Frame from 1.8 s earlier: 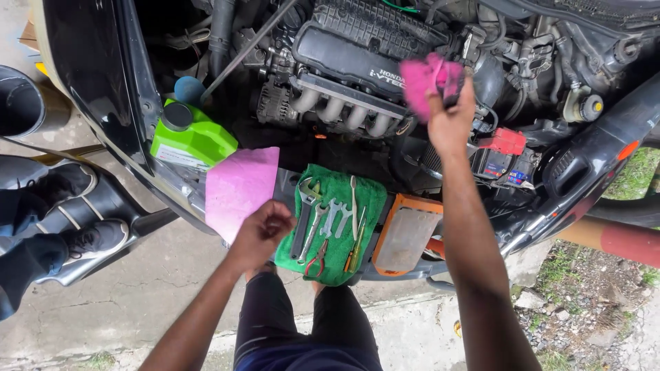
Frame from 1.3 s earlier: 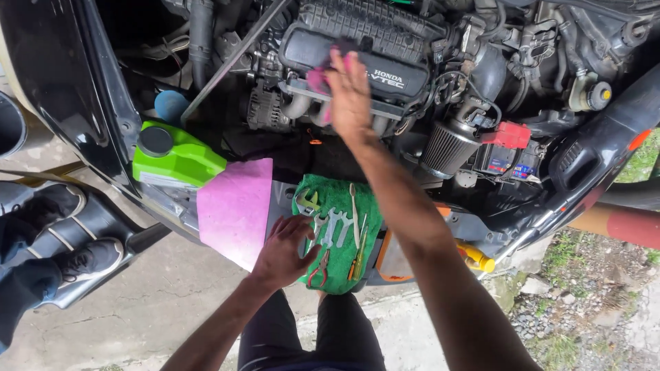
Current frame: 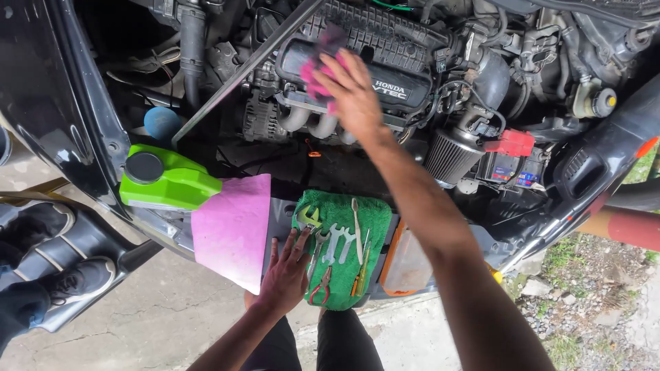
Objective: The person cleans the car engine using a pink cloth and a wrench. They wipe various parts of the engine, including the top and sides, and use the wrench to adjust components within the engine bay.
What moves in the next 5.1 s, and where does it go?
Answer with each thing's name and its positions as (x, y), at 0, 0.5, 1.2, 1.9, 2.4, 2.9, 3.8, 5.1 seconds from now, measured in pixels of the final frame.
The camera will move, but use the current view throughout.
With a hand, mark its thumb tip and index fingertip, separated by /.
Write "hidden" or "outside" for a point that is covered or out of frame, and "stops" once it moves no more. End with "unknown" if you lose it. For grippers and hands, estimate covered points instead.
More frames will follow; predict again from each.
dirty dark pink cloth: (323, 67) (290, 68) (397, 79) (375, 15) (373, 53) (279, 29) (411, 51) (385, 132)
left hand: (301, 269)/(308, 264) (306, 239)/(310, 233) (332, 118)/(325, 77) (325, 184)/(316, 171) (326, 205)/(322, 191) (321, 205)/(319, 204) stops
right hand: (338, 93)/(315, 71) (306, 99)/(276, 78) (383, 106)/(390, 74) (361, 41)/(347, 17) (373, 79)/(372, 62) (281, 49)/(266, 28) (417, 50)/(413, 36) (371, 150)/(371, 134)

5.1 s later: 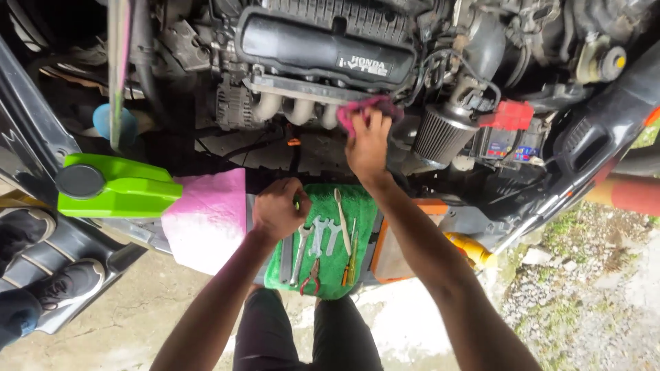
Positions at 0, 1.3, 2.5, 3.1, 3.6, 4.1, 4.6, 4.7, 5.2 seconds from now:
dirty dark pink cloth: (367, 112) (336, 15) outside outside outside outside (248, 63) (251, 57) (383, 67)
right hand: (354, 133)/(351, 115) (351, 55)/(340, 29) (390, 19)/outside (412, 4)/(413, 4) outside (255, 39)/(228, 8) (263, 98)/(237, 81) (266, 95)/(234, 77) (393, 96)/(380, 71)

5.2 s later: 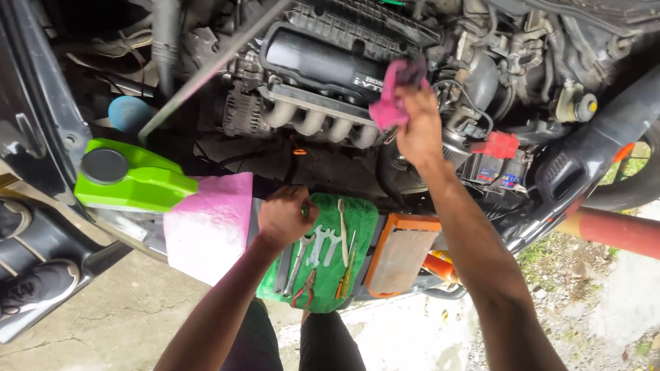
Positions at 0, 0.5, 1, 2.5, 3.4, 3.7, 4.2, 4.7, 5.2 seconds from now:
dirty dark pink cloth: (397, 91) (380, 114) (282, 93) (380, 139) (288, 107) (323, 106) (297, 44) (393, 57) (392, 24)
left hand: (309, 206)/(305, 208) (306, 206)/(302, 206) (315, 240)/(313, 240) (313, 235)/(312, 237) (313, 237)/(309, 236) (313, 238)/(308, 239) (312, 238)/(311, 238) stops
right hand: (403, 118)/(394, 94) (378, 136)/(373, 113) (283, 131)/(267, 113) (378, 143)/(388, 137) (288, 133)/(278, 125) (334, 132)/(317, 116) (316, 77)/(298, 36) (396, 87)/(389, 72) (384, 43)/(388, 20)

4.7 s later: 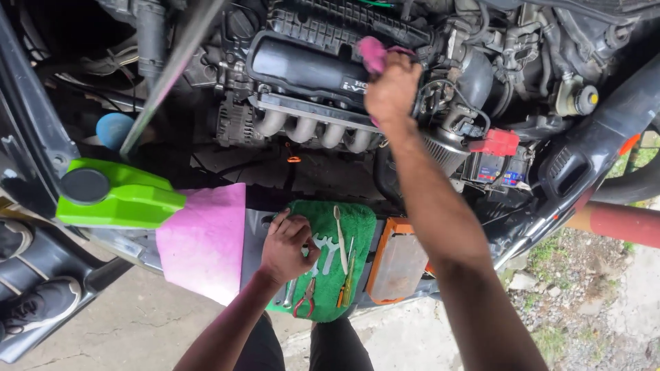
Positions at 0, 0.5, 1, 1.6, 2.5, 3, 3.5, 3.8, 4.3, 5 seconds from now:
dirty dark pink cloth: (379, 55) (377, 21) (390, 5) (360, 18) (384, 137) (456, 45) (515, 71) (489, 69) (480, 56) (491, 68)
right hand: (384, 84)/(377, 69) (370, 41)/(373, 18) (393, 22)/(388, 8) (360, 53)/(346, 23) (388, 145)/(386, 130) (462, 69)/(459, 39) (520, 89)/(515, 77) (489, 96)/(482, 78) (479, 80)/(470, 62) (488, 74)/(486, 64)

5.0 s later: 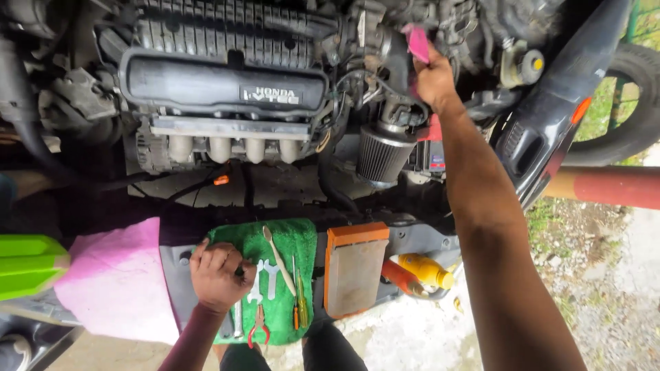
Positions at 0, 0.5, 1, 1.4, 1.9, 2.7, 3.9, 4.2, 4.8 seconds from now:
dirty dark pink cloth: (417, 46) (410, 62) (400, 66) (419, 77) (410, 33) (178, 21) (147, 35) (145, 47) (141, 74)
right hand: (414, 53)/(411, 42) (416, 88)/(396, 81) (409, 90)/(393, 86) (425, 90)/(414, 79) (413, 45)/(413, 37) (183, 30)/(172, 11) (155, 78)/(126, 46) unknown

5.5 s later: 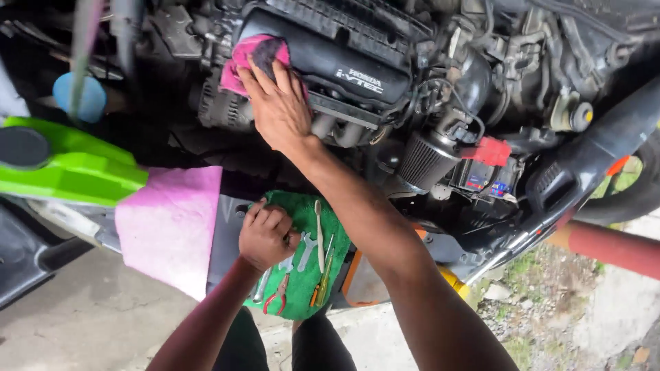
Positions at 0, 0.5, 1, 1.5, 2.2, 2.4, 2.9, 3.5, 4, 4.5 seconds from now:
dirty dark pink cloth: (259, 62) (376, 104) (398, 80) (398, 52) (383, 13) outside (392, 6) (387, 17) (391, 1) (383, 28)
right hand: (254, 102)/(243, 71) (372, 125)/(372, 104) (390, 99)/(404, 83) (390, 71)/(392, 61) (356, 29)/(362, 7) (276, 11)/outside (376, 35)/(382, 10) (383, 35)/(394, 6) (367, 19)/(367, 4) (370, 64)/(364, 41)

